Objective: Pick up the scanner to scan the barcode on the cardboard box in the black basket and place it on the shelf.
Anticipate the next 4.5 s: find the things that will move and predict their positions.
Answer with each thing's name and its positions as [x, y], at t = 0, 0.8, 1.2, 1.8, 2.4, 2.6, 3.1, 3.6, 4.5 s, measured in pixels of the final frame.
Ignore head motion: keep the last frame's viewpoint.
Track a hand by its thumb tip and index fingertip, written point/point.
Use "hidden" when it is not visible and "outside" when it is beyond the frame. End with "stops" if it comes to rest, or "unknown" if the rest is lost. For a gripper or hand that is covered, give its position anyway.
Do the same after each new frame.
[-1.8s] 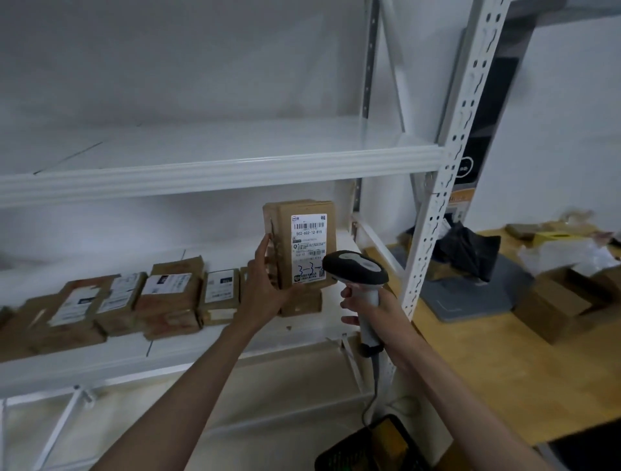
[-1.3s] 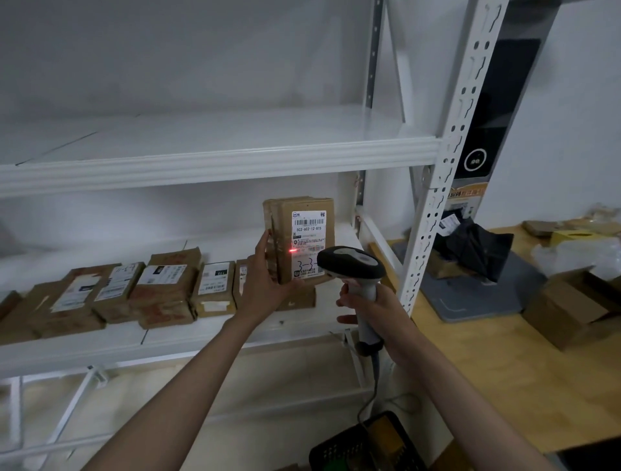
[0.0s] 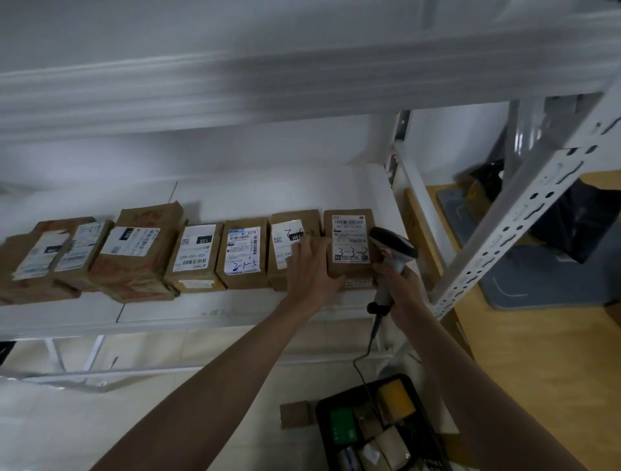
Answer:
handheld barcode scanner: [391, 257] [332, 255] [311, 260] [406, 387] outside outside outside outside outside
cardboard box marked 3-3-2: [349, 245] [301, 244] [286, 244] [293, 262] stops
cardboard box with red-logo label marked 3-3-8: [393, 447] [393, 447] [393, 447] [393, 447] [393, 447] [393, 447] [393, 447] [393, 447] outside
cardboard box with label marked 7-6: [292, 245] [243, 246] [227, 245] [221, 259] stops
cardboard box with blue-written label: [244, 253] [195, 253] [178, 253] stops
small cardboard box with black-and-white label: [195, 256] [148, 259] [131, 258] [137, 270] stops
large cardboard box with red-printed tape: [138, 253] [94, 254] [75, 254] hidden hidden hidden hidden hidden hidden
narrow cardboard box with white label: [83, 253] [37, 256] [17, 256] hidden hidden hidden hidden hidden hidden
flat cardboard box with white label: [41, 260] outside outside hidden hidden hidden hidden hidden hidden
left hand: [347, 276]/[330, 243] [294, 287]/[282, 245] [275, 286]/[264, 243] [362, 351]/[370, 337] outside outside outside outside outside
right hand: [376, 270]/[377, 268] [319, 269]/[317, 262] [299, 273]/[297, 266] [376, 390]/[380, 383] outside outside outside outside outside

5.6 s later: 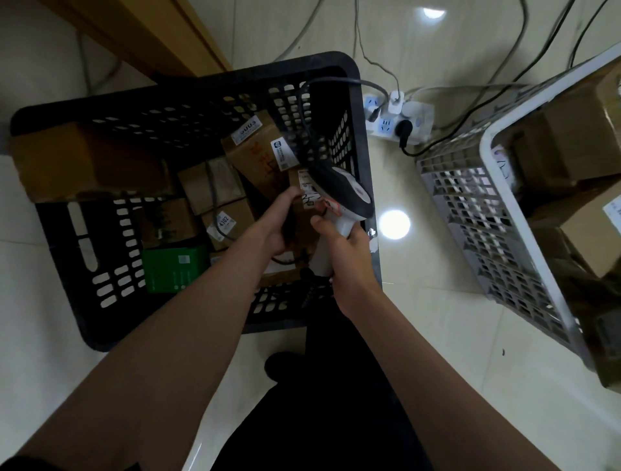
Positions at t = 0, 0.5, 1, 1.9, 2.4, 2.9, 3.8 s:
handheld barcode scanner: [339, 209] [350, 182] hidden hidden hidden hidden hidden
cardboard box with red-logo label marked 3-3-8: [306, 206] [259, 224] hidden hidden hidden hidden hidden
left hand: [306, 192]/[319, 208] [249, 217]/[262, 230] unknown
right hand: [313, 220]/[321, 210] [303, 221]/[308, 192] unknown

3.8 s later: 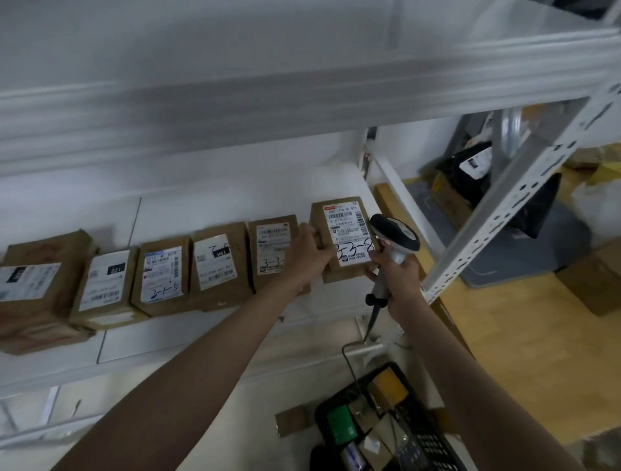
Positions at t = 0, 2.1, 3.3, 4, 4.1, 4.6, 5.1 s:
handheld barcode scanner: [391, 249] [295, 255] [449, 436] outside outside outside outside
cardboard box marked 3-3-2: [275, 251] hidden outside stops
cardboard box with red-logo label marked 3-3-8: [343, 238] [264, 258] stops
cardboard box with label marked 7-6: [219, 264] hidden [128, 321] stops
right hand: [369, 257]/[377, 246] [278, 260]/[280, 256] [421, 440]/[420, 439] outside outside outside outside

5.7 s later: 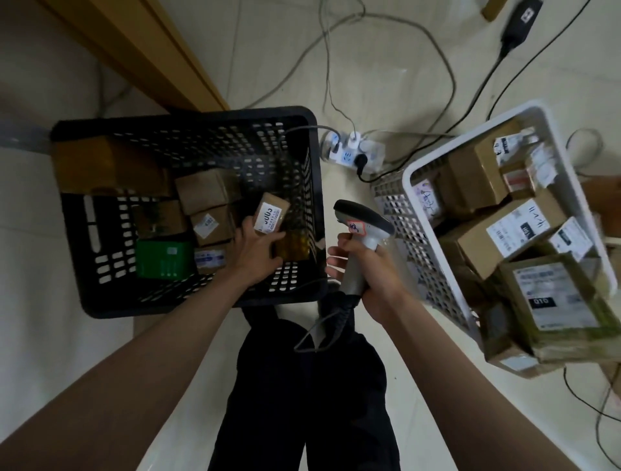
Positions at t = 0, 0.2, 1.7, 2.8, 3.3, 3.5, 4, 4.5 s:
handheld barcode scanner: [361, 236] [376, 241] hidden hidden hidden hidden hidden hidden
long cardboard box with torn labels: [271, 215] [238, 216] hidden hidden hidden hidden hidden hidden
left hand: [281, 259]/[282, 232] [252, 262]/[253, 237] unknown
right hand: [339, 245]/[337, 243] [347, 256]/[343, 254] unknown

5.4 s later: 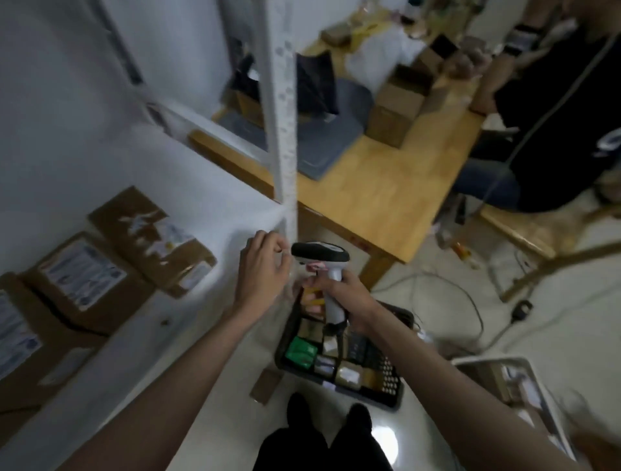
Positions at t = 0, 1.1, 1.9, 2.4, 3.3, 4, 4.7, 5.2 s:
handheld barcode scanner: [325, 267] [401, 383] [385, 383] [394, 384] [475, 311] [398, 186] [337, 217] [330, 204]
taped cardboard box marked 3-2-5: [349, 375] [349, 375] [349, 374] [350, 372] [414, 293] [311, 198] [186, 173] [190, 178]
left hand: [284, 254]/[284, 251] [360, 380]/[356, 375] [362, 381]/[339, 358] [363, 378]/[341, 353] [436, 343]/[394, 279] [318, 240]/[289, 222] [241, 219]/[164, 207] [237, 220]/[165, 209]
right hand: [309, 280]/[308, 279] [390, 384]/[390, 383] [376, 384]/[375, 382] [382, 387]/[383, 384] [447, 309]/[452, 303] [371, 207]/[365, 195] [340, 255]/[334, 249] [327, 242]/[326, 238]

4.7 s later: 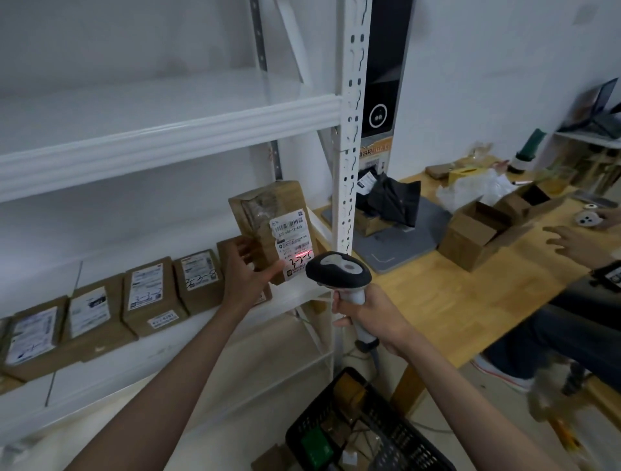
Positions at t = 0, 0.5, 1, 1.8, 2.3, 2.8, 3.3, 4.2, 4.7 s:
handheld barcode scanner: [343, 280] [342, 270] [335, 250] [313, 259] [383, 347] [441, 470] [401, 458] [394, 467] [394, 431]
taped cardboard box marked 3-2-5: [276, 231] [277, 236] [295, 247] [284, 261] [278, 264] [278, 264] hidden hidden hidden
left hand: [286, 259]/[252, 239] [284, 260]/[252, 241] [288, 248]/[277, 248] [277, 262]/[271, 254] [348, 306]/[348, 303] [366, 399]/[366, 401] [351, 422]/[347, 412] [357, 409]/[337, 379] [354, 408]/[333, 363]
right hand: [337, 306]/[335, 301] [333, 296]/[332, 291] [319, 258]/[320, 255] [302, 270]/[305, 268] [366, 354]/[366, 347] outside/[420, 465] [385, 457]/[385, 452] [379, 465]/[379, 462] [377, 428]/[377, 424]

